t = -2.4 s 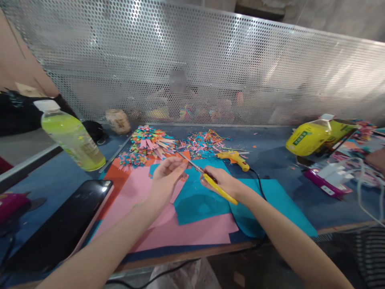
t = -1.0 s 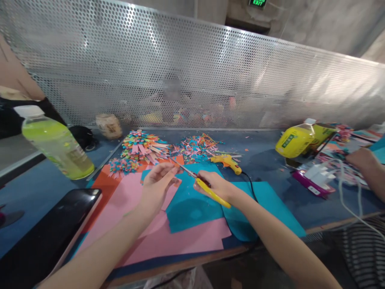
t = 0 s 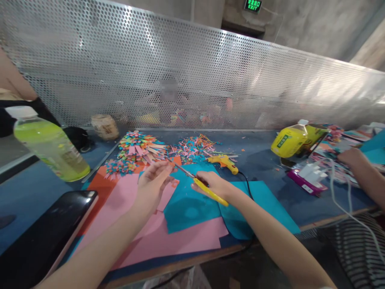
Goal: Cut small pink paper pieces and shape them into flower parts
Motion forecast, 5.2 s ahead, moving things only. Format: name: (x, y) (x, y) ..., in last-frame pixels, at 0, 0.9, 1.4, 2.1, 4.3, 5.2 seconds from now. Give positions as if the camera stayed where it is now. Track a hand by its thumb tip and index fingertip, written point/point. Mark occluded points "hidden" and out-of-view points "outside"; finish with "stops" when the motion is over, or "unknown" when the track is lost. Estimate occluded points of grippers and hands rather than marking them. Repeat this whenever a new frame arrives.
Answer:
yellow and red handled scissors: (198, 181) (198, 181) (199, 181) (205, 172) hidden (195, 171)
small pink paper piece: (172, 165) (169, 164) (170, 164) (170, 165) (180, 176) (185, 178)
left hand: (172, 167)/(168, 164) (171, 166)/(166, 163) (172, 167)/(167, 163) (173, 167)/(169, 164) (183, 178)/(181, 174) (186, 179)/(184, 176)
right hand: (190, 186)/(203, 187) (191, 187)/(203, 188) (192, 187)/(204, 187) (197, 173)/(208, 177) unknown

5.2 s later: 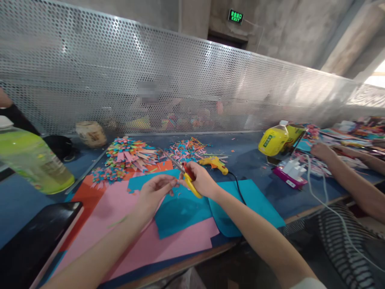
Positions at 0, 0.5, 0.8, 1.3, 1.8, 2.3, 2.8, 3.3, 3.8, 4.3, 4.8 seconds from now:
yellow and red handled scissors: (185, 174) (187, 175) (187, 174) (188, 173) (189, 174) (187, 175) (188, 175) (188, 175) (190, 174) (190, 180) (191, 181)
small pink paper piece: (175, 181) (177, 182) (179, 182) (178, 183) (178, 183) (178, 183) (178, 184) (178, 183) (172, 178) (157, 170) (159, 171)
left hand: (176, 182)/(175, 180) (178, 184)/(176, 180) (177, 184)/(176, 181) (178, 184)/(176, 180) (177, 184)/(176, 180) (176, 185)/(175, 180) (176, 184)/(175, 179) (178, 186)/(176, 181) (172, 181)/(170, 174) (162, 173)/(155, 173) (165, 174)/(155, 172)
right hand: (177, 185)/(184, 173) (178, 187)/(185, 175) (179, 189)/(186, 175) (179, 189)/(185, 176) (180, 188)/(185, 176) (180, 190)/(185, 177) (181, 192)/(186, 177) (181, 192)/(186, 178) (181, 187)/(187, 176) (183, 187)/(189, 184) (184, 190)/(190, 188)

